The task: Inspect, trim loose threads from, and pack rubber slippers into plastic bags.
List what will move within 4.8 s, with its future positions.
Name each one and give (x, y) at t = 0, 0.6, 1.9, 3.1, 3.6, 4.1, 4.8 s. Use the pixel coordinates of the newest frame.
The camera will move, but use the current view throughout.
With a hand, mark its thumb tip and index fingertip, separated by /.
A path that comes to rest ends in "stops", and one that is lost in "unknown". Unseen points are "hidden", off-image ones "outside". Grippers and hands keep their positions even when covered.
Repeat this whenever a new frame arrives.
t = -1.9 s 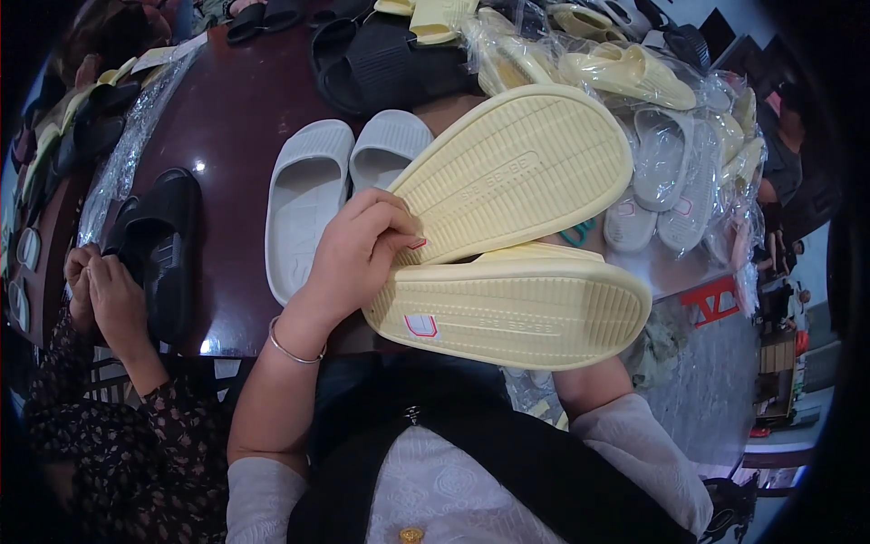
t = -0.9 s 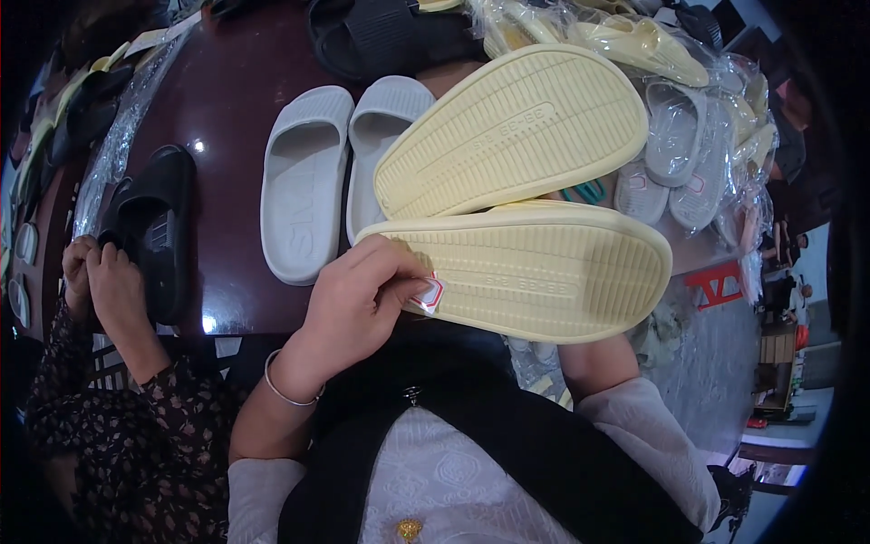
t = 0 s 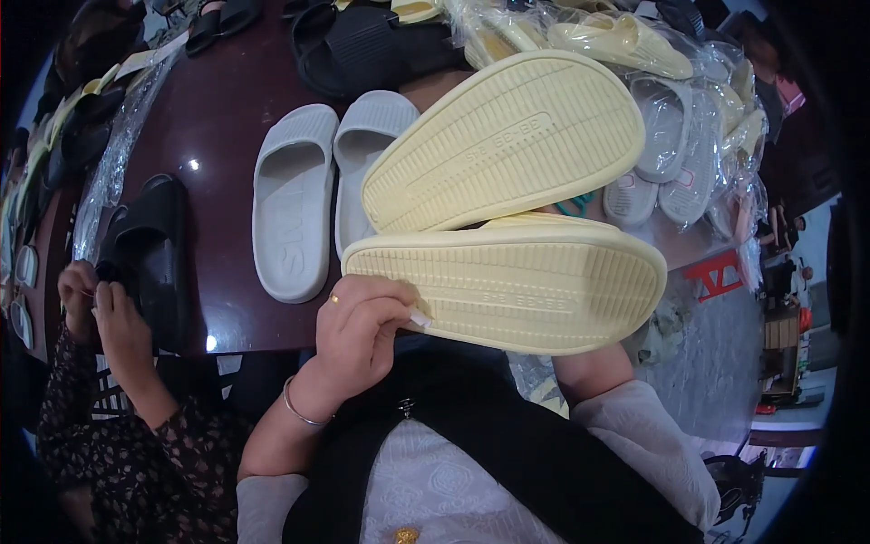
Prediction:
yellow rubber slipper: (506, 141) hidden (639, 142) (413, 245) (397, 224) (406, 131) (387, 197)
yellow rubber slipper: (506, 288) hidden (595, 248) (339, 218) (302, 237) (303, 243) (301, 254)
red-bordered white sticker: (417, 318) (540, 271) hidden hidden hidden hidden hidden
left hand: (405, 310)/(403, 307) (525, 271)/(521, 261) (544, 289)/(554, 251) (281, 263)/(294, 222) (276, 262)/(272, 222) (205, 207)/(219, 194) (365, 338)/(352, 309)

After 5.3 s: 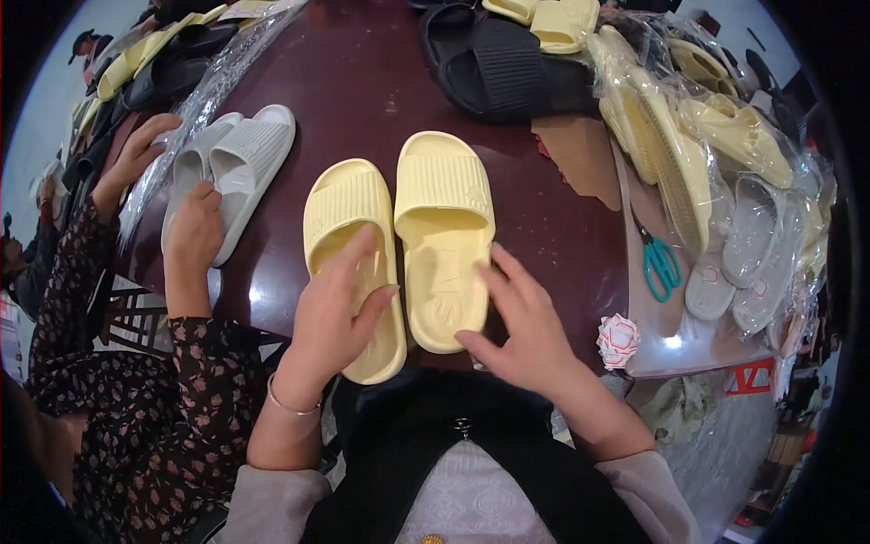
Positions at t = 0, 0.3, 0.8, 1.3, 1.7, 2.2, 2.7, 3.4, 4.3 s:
yellow rubber slipper: (444, 238) (446, 238) (337, 202) (346, 243) (317, 263) (299, 271) (384, 190) (465, 296) (484, 319)
yellow rubber slipper: (353, 265) (356, 260) (392, 181) (462, 201) (434, 206) (404, 226) (465, 184) (413, 235) (395, 228)
left hand: (385, 284)/(369, 232) (402, 255)/(393, 191) (377, 191)/(357, 148) (326, 139)/(342, 135) (237, 135)/(241, 140) (208, 138)/(218, 133) (455, 143)/(450, 108) (358, 269)/(335, 224) (349, 259)/(350, 232)
right hand: (475, 325)/(486, 269) (467, 342)/(469, 321) (502, 351)/(504, 316) (521, 325)/(544, 257) (513, 357)/(536, 271) (500, 409)/(509, 283) (542, 312)/(554, 245) (484, 307)/(503, 242) (541, 261)/(559, 215)

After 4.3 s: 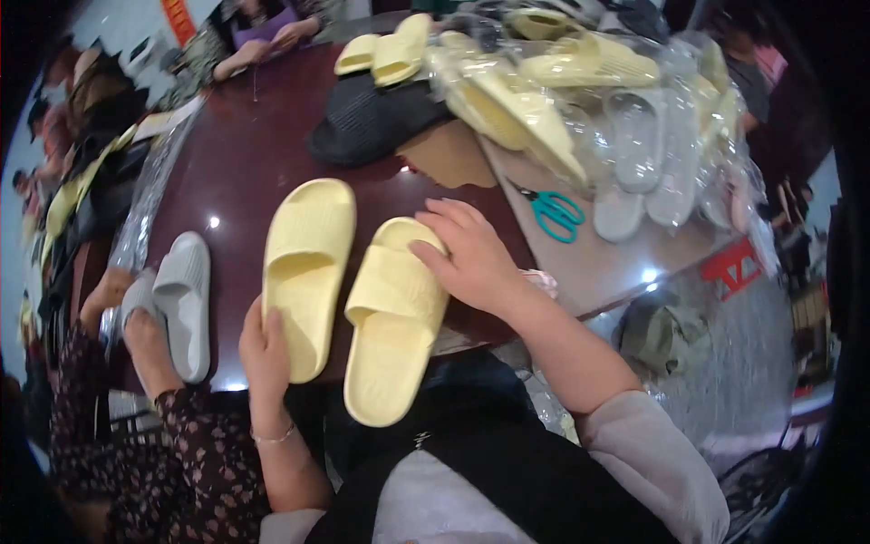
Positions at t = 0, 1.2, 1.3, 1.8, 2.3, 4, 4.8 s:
yellow rubber slipper: (394, 320) (399, 261) (409, 254) (354, 281) (384, 271) (361, 223) (361, 223)
yellow rubber slipper: (307, 276) (320, 229) (323, 232) (230, 213) (301, 194) (317, 170) (317, 170)
yellow rubber slipper: (533, 122) (533, 122) (533, 122) (533, 122) (533, 122) (555, 51) (231, 157)
clear plastic bag: (527, 117) (527, 117) (527, 117) (527, 117) (527, 117) (551, 61) (298, 186)
left hand: (279, 312)/(275, 292) (291, 300)/(280, 269) (300, 299)/(288, 268) (298, 288)/(245, 271) (382, 319)/(313, 272) (392, 233)/(390, 191) (248, 304)/(264, 254)
right hand: (420, 254)/(425, 211) (478, 195)/(472, 194) (485, 185)/(481, 175) (478, 302)/(451, 261) (441, 301)/(434, 250) (593, 144)/(599, 139) (489, 198)/(484, 168)

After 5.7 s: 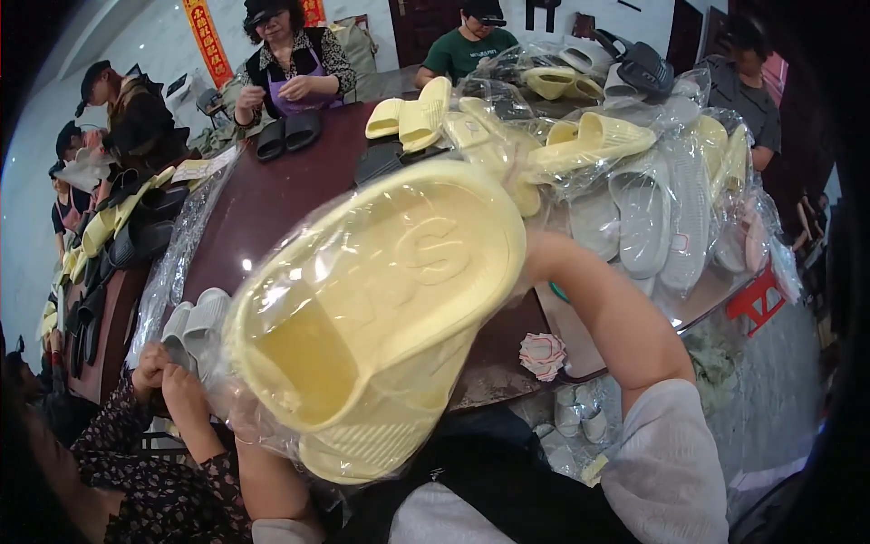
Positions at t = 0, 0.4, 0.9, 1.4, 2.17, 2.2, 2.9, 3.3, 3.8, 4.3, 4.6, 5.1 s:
yellow rubber slipper: (378, 292) (370, 289) (382, 289) (392, 260) (547, 169) (560, 164) (595, 167) (512, 158) (451, 189) (454, 238) (474, 232) (524, 198)
yellow rubber slipper: (387, 422) (407, 372) (423, 369) (416, 357) (539, 272) (547, 267) (543, 258) (436, 262) (376, 308) (368, 294) (402, 294) (470, 237)
clear plastic bag: (374, 313) (364, 309) (378, 311) (384, 304) (438, 265) (436, 264) (447, 100) (362, 102) stops
left hand: (261, 368)/(270, 338) (248, 358)/(253, 334) (282, 335)/(276, 310) (299, 299)/(296, 282) (313, 242)/(322, 228) (316, 235)/(325, 222) (411, 155)/(396, 156) (448, 322)/(423, 280) (349, 307)/(378, 292) (373, 309)/(341, 289) (407, 305)/(366, 282) (459, 231)/(415, 211)
right hand: (463, 303)/(437, 279) (481, 297)/(452, 250) (488, 280)/(467, 260) (495, 257)/(489, 245) (642, 194)/(637, 183) (652, 195)/(647, 184) (671, 236)/(668, 223) (592, 245)/(591, 226) (533, 285)/(508, 271) (515, 309)/(501, 294) (528, 300)/(511, 291) (559, 237)/(549, 226)

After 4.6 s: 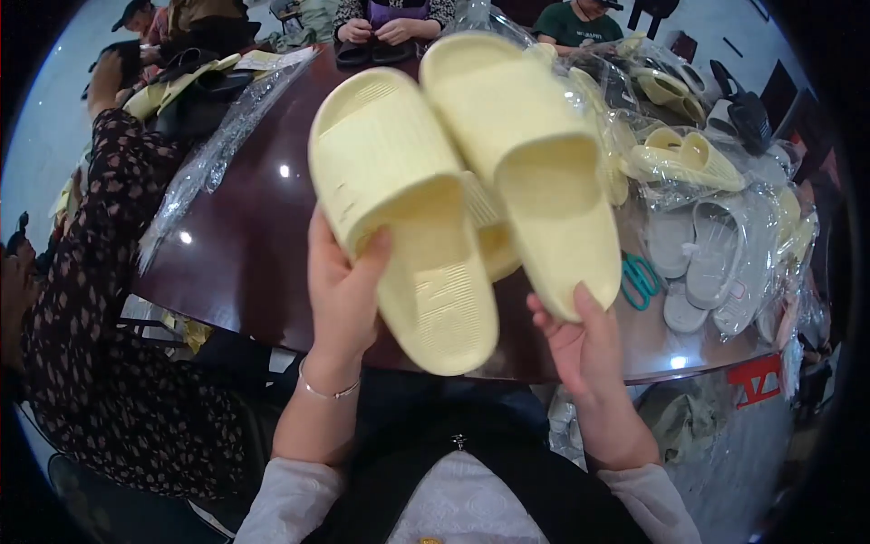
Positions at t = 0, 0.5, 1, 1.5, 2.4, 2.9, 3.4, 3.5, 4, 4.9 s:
yellow rubber slipper: (496, 245) (496, 245) (496, 245) (496, 234) (498, 255) (488, 278) (488, 278) (488, 278) (488, 278) (470, 256)
yellow rubber slipper: (382, 173) (382, 173) (382, 173) (406, 205) (452, 204) (418, 194) (418, 194) (418, 194) (418, 194) (408, 205)
yellow rubber slipper: (530, 170) (607, 152) (584, 199) (607, 218) (607, 218) (607, 218) (607, 218) (607, 218) (607, 218) hidden
yellow rubber slipper: (401, 218) (523, 172) (529, 215) (557, 267) (557, 267) (557, 267) (557, 267) (557, 267) (557, 267) hidden
clear plastic bag: outside outside outside (480, 99) (494, 22) hidden (771, 250) (766, 282) (646, 330) (430, 144)
left hand: (394, 232)/(351, 185) (507, 150)/(453, 112) (528, 205)/(516, 161) (486, 256)/(489, 215) (501, 280)/(499, 224) (580, 365)/(546, 225) (540, 279)/(529, 213) (568, 286)/(562, 232) (372, 99)/(395, 113) (331, 102)/(333, 93)
right hand: (577, 288)/(557, 266) (645, 215)/(633, 198) (649, 251)/(655, 245) (524, 105)/(551, 93) (580, 9)/(592, 12) (727, 257)/(743, 242) unknown

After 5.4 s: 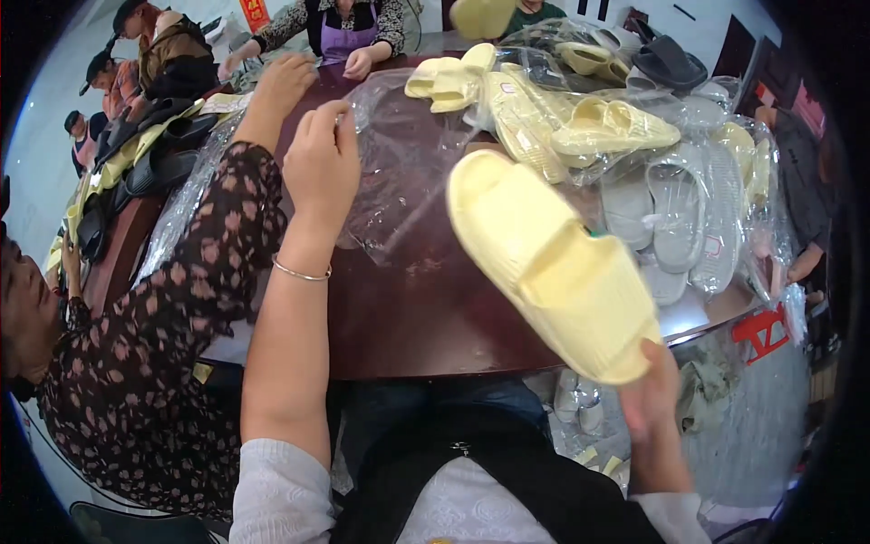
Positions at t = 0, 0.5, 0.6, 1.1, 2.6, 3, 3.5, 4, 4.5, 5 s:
yellow rubber slipper: (585, 299) (546, 336) (546, 331) (504, 311) (730, 248) (763, 318) (694, 430) (642, 421) (619, 334) hidden
yellow rubber slipper: (506, 218) (453, 237) (452, 238) (444, 247) (690, 177) (752, 278) (657, 405) (629, 377) (611, 317) hidden
clear plastic bag: (405, 160) (482, 219) (494, 238) (505, 269) (705, 281) (715, 359) (675, 408) (629, 402) (618, 342) hidden
left hand: (347, 117)/(345, 109) (513, 265)/(521, 250) (527, 296)/(535, 281) (568, 422)/(583, 410) (655, 284)/(650, 289) (639, 337)/(628, 341) (562, 252)/(559, 260) (508, 225)/(507, 233) (481, 226)/(477, 234) (409, 220)/(412, 241)
right hand: (650, 340)/(630, 309) (602, 364)/(582, 338) (581, 345)/(562, 323) (558, 345)/(543, 330) (770, 234)/(747, 201) (789, 337)/(783, 310) (748, 424)/(740, 403) (659, 435)/(656, 429) (628, 340)/(629, 335) (549, 310)/(546, 307)

